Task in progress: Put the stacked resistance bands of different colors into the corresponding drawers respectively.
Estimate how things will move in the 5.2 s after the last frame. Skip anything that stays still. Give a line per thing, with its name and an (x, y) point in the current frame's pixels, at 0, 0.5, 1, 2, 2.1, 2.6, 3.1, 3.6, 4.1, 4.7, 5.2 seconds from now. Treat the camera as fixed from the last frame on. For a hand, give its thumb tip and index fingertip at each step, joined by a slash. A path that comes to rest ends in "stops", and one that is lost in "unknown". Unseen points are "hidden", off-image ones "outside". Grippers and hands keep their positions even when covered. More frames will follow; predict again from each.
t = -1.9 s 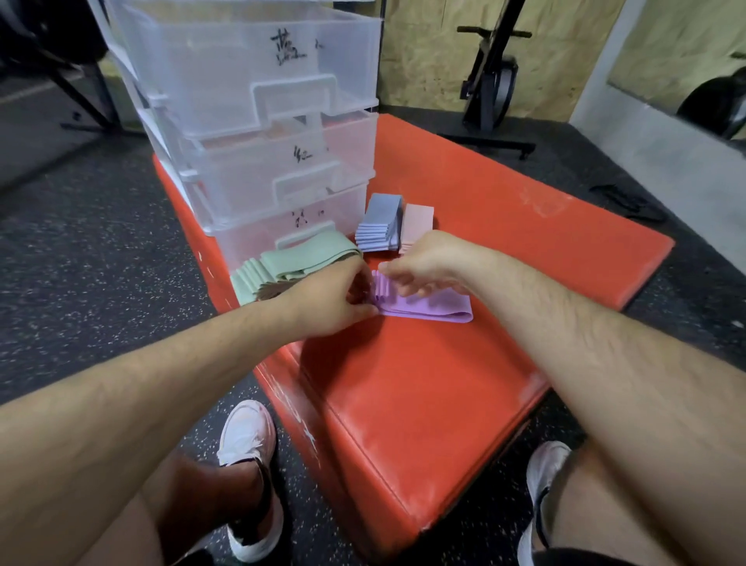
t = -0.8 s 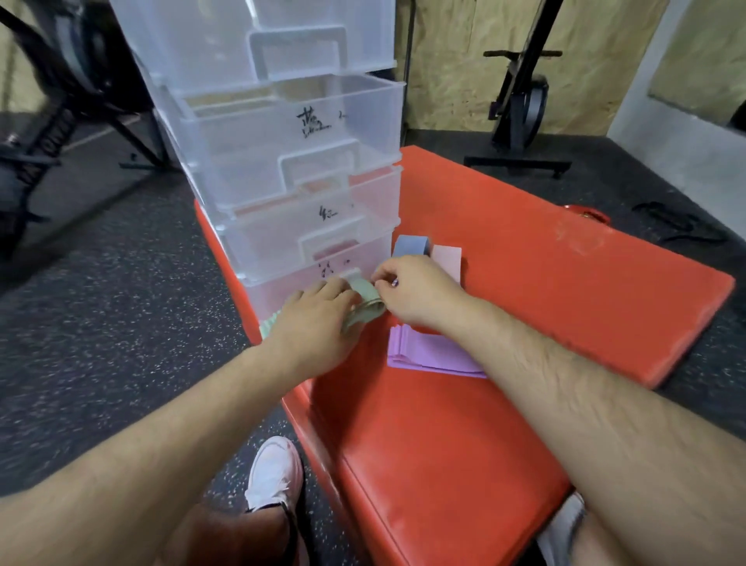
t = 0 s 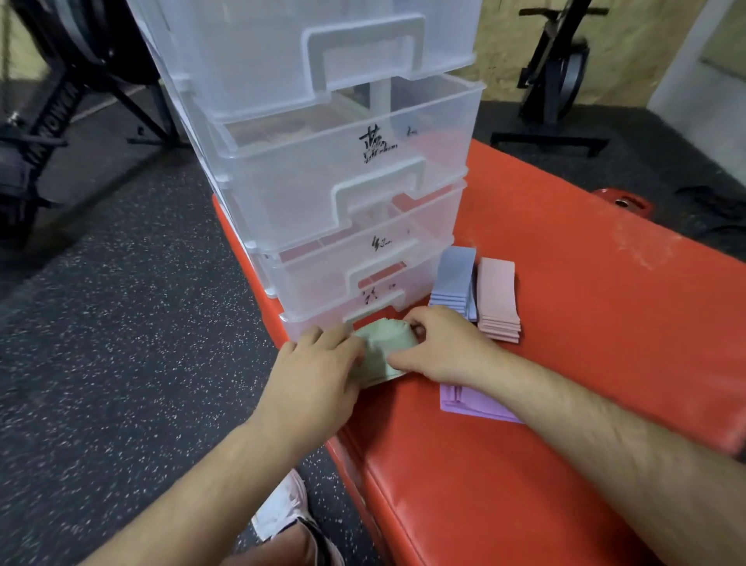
stack of green resistance bands: (380, 350) (390, 362) (419, 181) (320, 21) (310, 31) (268, 16) stops
stack of blue resistance bands: (455, 280) (455, 280) (455, 280) (455, 280) (455, 280) (455, 280) (455, 280) (455, 280) (455, 280) (468, 293) (493, 273)
clear plastic drawer labeled 绿 (green): (332, 53) (332, 53) (332, 53) (332, 53) (332, 53) (326, 12) outside stops
left hand: (351, 386)/(354, 364) (396, 405)/(380, 359) (379, 253)/(354, 150) outside outside (302, 95)/(284, 36) (286, 22)/outside (484, 249)/(476, 202) (470, 298)/(462, 275) (462, 297)/(455, 270) (498, 325)/(475, 278)
right hand: (392, 358)/(401, 341) (426, 377)/(416, 340) (575, 192)/outside outside outside (380, 38)/outside (350, 5)/outside (508, 223)/(484, 201) (477, 250)/(470, 230) (462, 277)/(466, 267) (549, 246)/(508, 219)

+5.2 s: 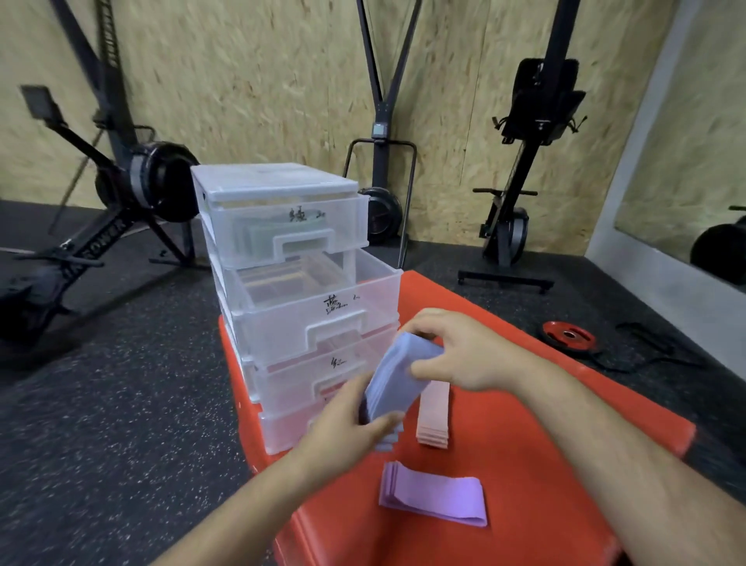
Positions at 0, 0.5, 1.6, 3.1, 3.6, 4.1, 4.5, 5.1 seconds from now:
stack of blue resistance bands: (394, 383) (327, 257) (289, 295) stops
stack of pink resistance bands: (434, 414) (434, 414) (434, 414) (439, 405) (438, 411) (432, 396) (411, 391) (383, 421)
clear plastic drawer labeled 蓝 (blue): (324, 313) (324, 313) (322, 309) (301, 289) stops
left hand: (400, 418)/(390, 387) (309, 273)/(303, 237) (316, 360)/(314, 342) (426, 417)/(424, 402) (430, 422)/(427, 412) (420, 415)/(414, 363) (409, 408)/(403, 365) (381, 427)/(373, 393)
right hand: (415, 367)/(402, 351) (367, 259)/(361, 239) (342, 326)/(340, 309) (441, 408)/(453, 406) (431, 411)/(439, 411) (446, 408)/(439, 398) (436, 405)/(425, 393) (410, 426)/(397, 414)

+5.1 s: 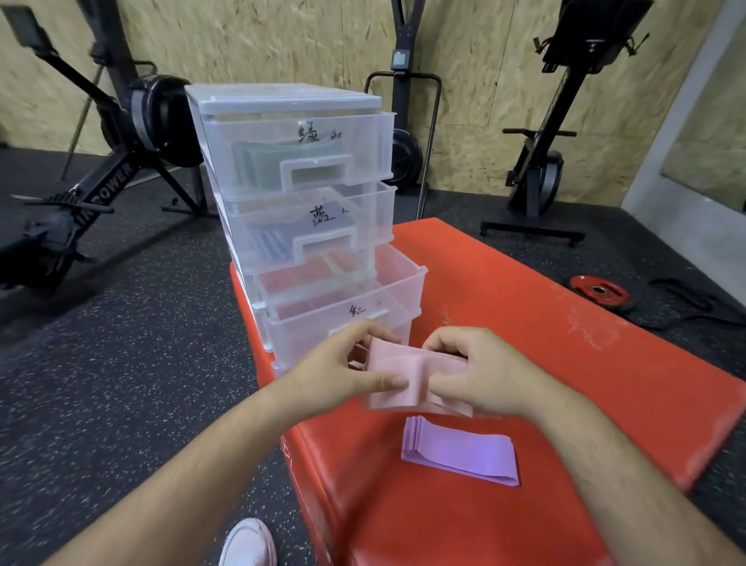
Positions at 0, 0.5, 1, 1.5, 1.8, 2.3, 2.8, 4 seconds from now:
stack of pink resistance bands: (414, 378) (408, 351) (325, 256) (333, 300) (301, 286) stops
stack of purple resistance bands: (459, 452) (459, 452) (459, 452) (459, 452) (459, 452) (459, 452) (459, 452) (461, 433)
clear plastic drawer labeled 红 (red): (347, 310) (347, 310) (347, 310) (347, 310) (347, 310) (332, 297) (321, 283) (322, 284)
left hand: (408, 384)/(398, 345) (393, 349)/(383, 327) (316, 263)/(302, 254) (310, 302)/(314, 290) (315, 282)/(309, 284) (332, 355)/(330, 322) (334, 344)/(339, 308) (425, 434)/(421, 415)
right hand: (441, 383)/(426, 370) (432, 361)/(421, 340) (361, 241)/(338, 236) (349, 297)/(338, 283) (353, 275)/(342, 261) (352, 324)/(343, 302) (362, 318)/(346, 293) (485, 427)/(488, 408)

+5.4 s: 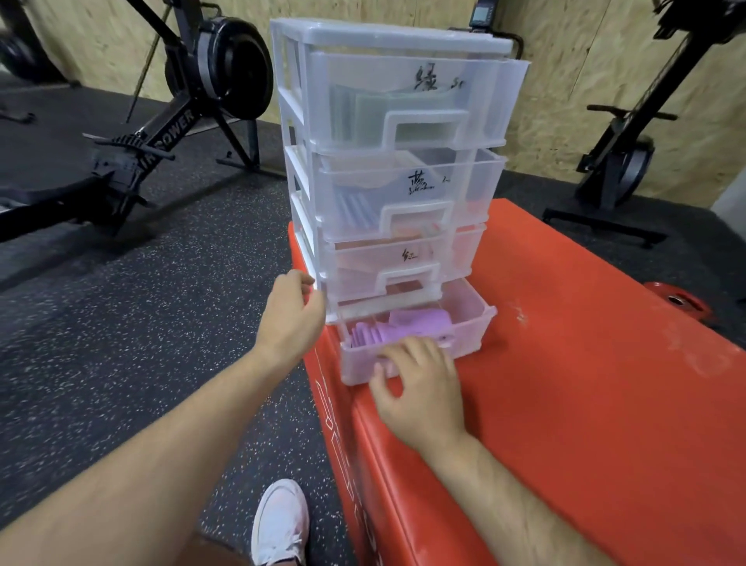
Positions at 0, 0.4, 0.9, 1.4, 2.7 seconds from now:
clear plastic drawer labeled 红 (red): (404, 264) (404, 264) (404, 264) (393, 250) (447, 221)
clear plastic drawer labeled 紫 (purple): (417, 336) (397, 311) (374, 289) (369, 260) (369, 260)
left hand: (322, 291)/(324, 292) (318, 294)/(337, 257) (325, 296)/(338, 261) (336, 255)/(324, 236) (349, 94)/(338, 53)
right hand: (384, 367)/(384, 362) (349, 364)/(350, 337) (336, 346)/(337, 313) (342, 317)/(343, 268) (363, 172)/(365, 96)

